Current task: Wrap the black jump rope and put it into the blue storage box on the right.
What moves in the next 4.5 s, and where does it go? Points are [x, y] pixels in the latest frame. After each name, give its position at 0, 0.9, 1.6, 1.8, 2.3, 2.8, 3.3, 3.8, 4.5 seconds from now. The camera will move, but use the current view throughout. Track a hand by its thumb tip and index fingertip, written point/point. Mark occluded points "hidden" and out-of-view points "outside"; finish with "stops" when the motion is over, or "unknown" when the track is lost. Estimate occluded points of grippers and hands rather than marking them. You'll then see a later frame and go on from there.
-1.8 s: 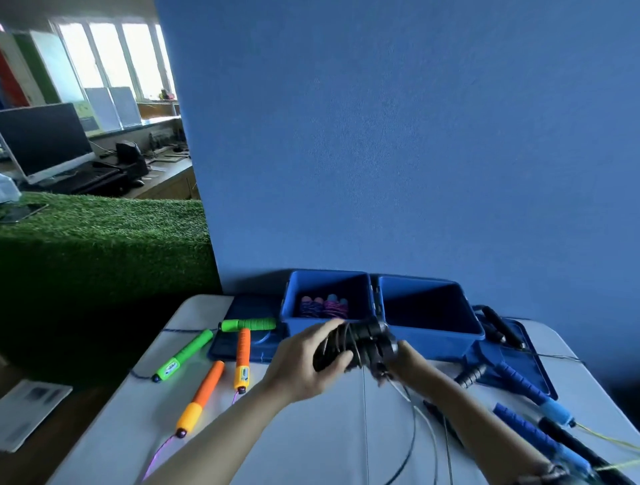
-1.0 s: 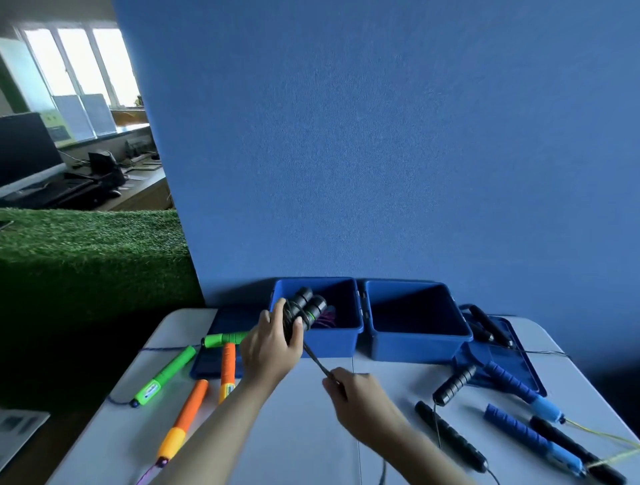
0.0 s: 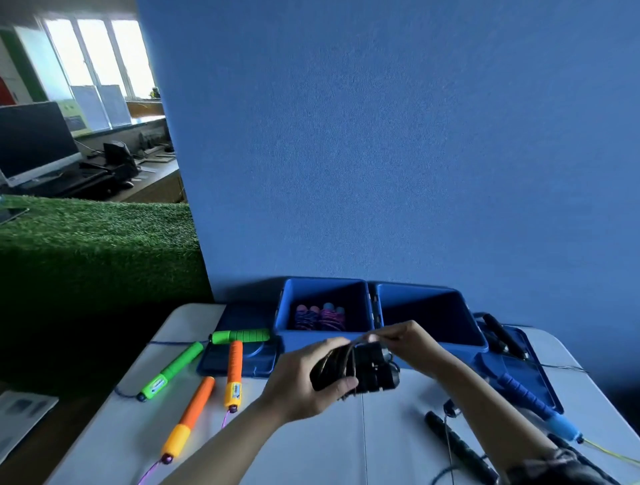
black jump rope: [353, 368] [303, 321] [351, 414] [348, 394] [324, 337] [319, 403] [336, 461] [354, 432] [366, 423]
left hand: [355, 377]/[349, 338] [310, 326]/[295, 306] [349, 420]/[353, 382] [350, 401]/[351, 363] [330, 341]/[316, 320] [322, 408]/[311, 380] [331, 468]/[347, 431] [360, 419]/[355, 402] [355, 410]/[361, 397]
right hand: [366, 343]/[359, 339] [351, 404]/[344, 415] [365, 364]/[362, 373] [373, 371]/[364, 373] [346, 391]/[340, 398] [354, 441]/[354, 451] [345, 427]/[351, 424] [358, 406]/[374, 423] [377, 397]/[378, 410]

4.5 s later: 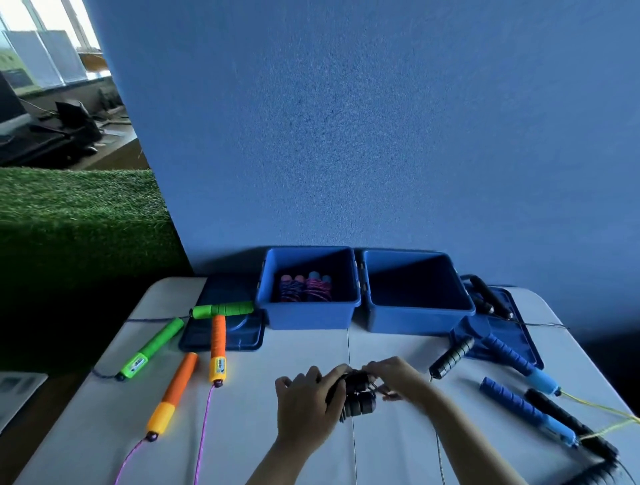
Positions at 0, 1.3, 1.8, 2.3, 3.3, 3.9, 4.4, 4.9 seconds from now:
black jump rope: [352, 394] [343, 382] [350, 378] [354, 376] [330, 382] [339, 385] [342, 387] [354, 374]
left hand: [340, 383]/[347, 369] [319, 378]/[327, 367] [334, 377]/[335, 376] [341, 379]/[342, 363] [321, 341]/[317, 363] [326, 367]/[324, 359] [345, 347]/[342, 359] [357, 359]/[344, 344]
right hand: [363, 367]/[365, 380] [366, 387]/[361, 390] [367, 380]/[367, 371] [364, 376]/[368, 374] [342, 393]/[341, 390] [353, 376]/[346, 387] [340, 408]/[345, 369] [357, 379]/[359, 337]

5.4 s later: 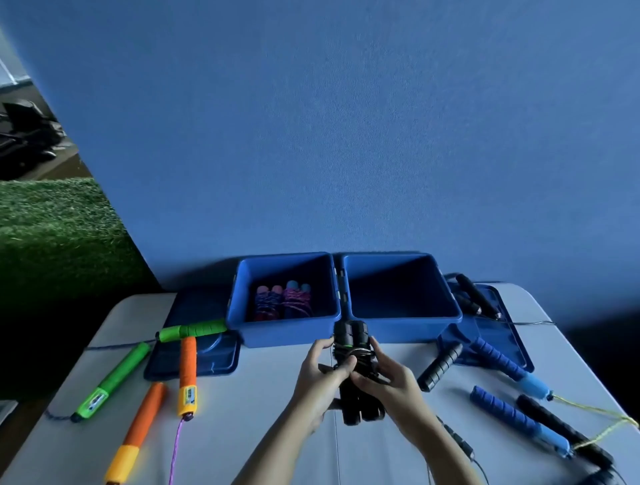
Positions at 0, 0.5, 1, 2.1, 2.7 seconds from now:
black jump rope: [358, 370] [384, 296] [364, 289] [363, 297] [361, 299]
left hand: [356, 360]/[345, 342] [369, 279]/[361, 271] [358, 287]/[348, 280] [353, 308]/[345, 287] [265, 368]/[257, 338]
right hand: [352, 375]/[361, 336] [382, 302]/[394, 274] [360, 296]/[369, 286] [380, 294]/[381, 288] [300, 350]/[302, 332]

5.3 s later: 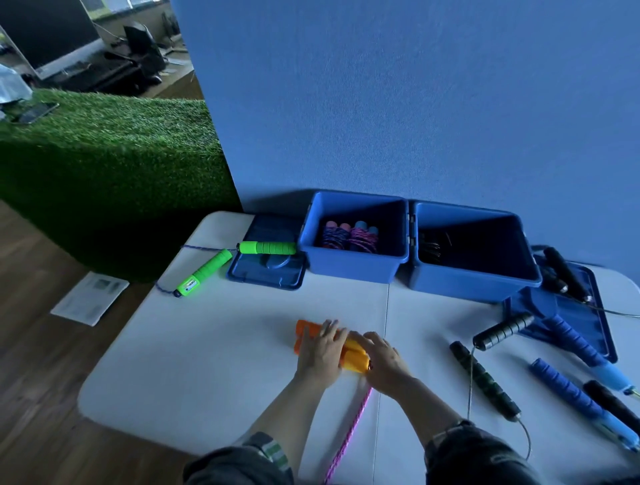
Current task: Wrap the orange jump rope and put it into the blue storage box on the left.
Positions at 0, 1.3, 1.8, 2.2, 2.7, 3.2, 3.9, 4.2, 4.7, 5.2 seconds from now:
orange jump rope with pink cord: [335, 349] [332, 359] [326, 361] [324, 365] [326, 372] [325, 375] [294, 262] [301, 256] [249, 235] [315, 285]
left hand: [341, 360]/[344, 325] [326, 375]/[325, 351] [315, 380]/[324, 360] [318, 385]/[330, 372] [319, 405]/[337, 385] [319, 404]/[344, 392] [310, 276]/[307, 246] [313, 260]/[305, 233] [270, 248]/[273, 224] [318, 312]/[313, 253]
right hand: [368, 366]/[351, 331] [369, 377]/[360, 370] [359, 368]/[352, 357] [357, 362]/[352, 370] [361, 364]/[356, 359] [367, 365]/[360, 364] [335, 306]/[328, 314] [329, 318]/[322, 332] [371, 298]/[371, 305] [370, 257]/[369, 259]

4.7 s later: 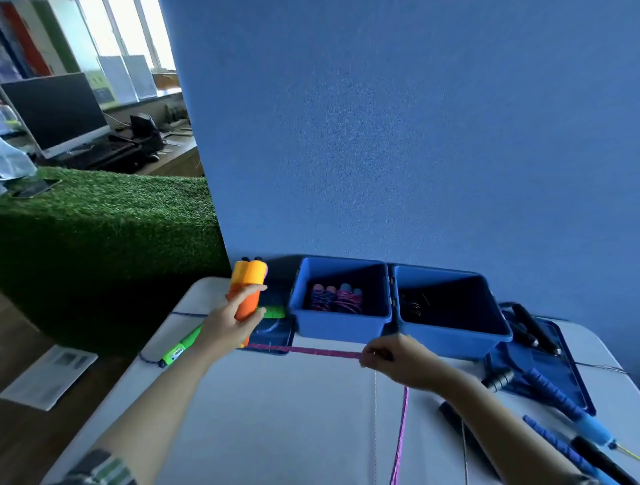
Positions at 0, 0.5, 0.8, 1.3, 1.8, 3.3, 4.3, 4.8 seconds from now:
orange jump rope with pink cord: [245, 300] [307, 347] [332, 377] [322, 349] [286, 298] [341, 390] [279, 328] [333, 397]
left hand: [265, 312]/[268, 290] [312, 373]/[304, 316] [328, 402]/[335, 343] [322, 381]/[324, 320] [289, 284]/[280, 285] [342, 397]/[339, 363] [276, 320]/[267, 316] [327, 385]/[334, 360]
right hand: [360, 357]/[361, 364] [357, 317]/[356, 319] [352, 320]/[354, 321] [367, 349]/[367, 362] [325, 369]/[319, 379] [352, 351]/[350, 354] [322, 378]/[327, 389] [348, 349]/[346, 357]

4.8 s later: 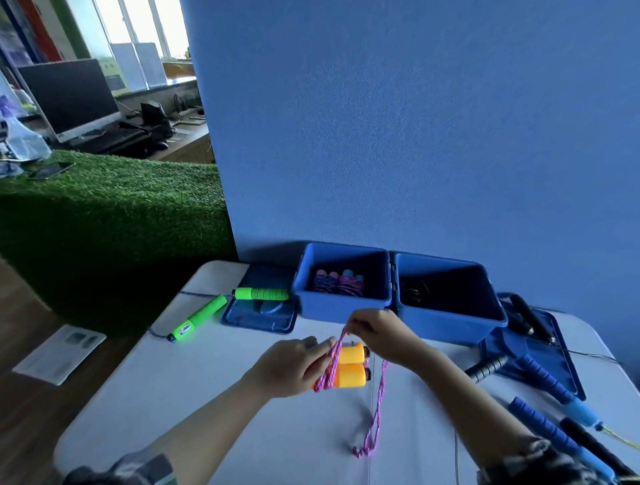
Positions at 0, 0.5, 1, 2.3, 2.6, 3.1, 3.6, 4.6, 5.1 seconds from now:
orange jump rope with pink cord: [333, 367] [337, 336] [322, 301] [337, 367] [334, 343] [323, 324] [327, 338] [356, 370] [357, 380]
left hand: [328, 356]/[335, 334] [333, 327]/[334, 305] [311, 293]/[305, 297] [342, 361]/[346, 331] [339, 337]/[342, 308] [325, 315]/[321, 295] [328, 327]/[326, 312] [380, 377]/[363, 353] [362, 363]/[356, 356]
right hand: [348, 323]/[346, 331] [377, 341]/[375, 351] [343, 353]/[338, 360] [359, 341]/[365, 349] [372, 348]/[372, 361] [347, 365]/[342, 360] [346, 367]/[352, 371] [368, 360]/[387, 344] [376, 373]/[384, 350]

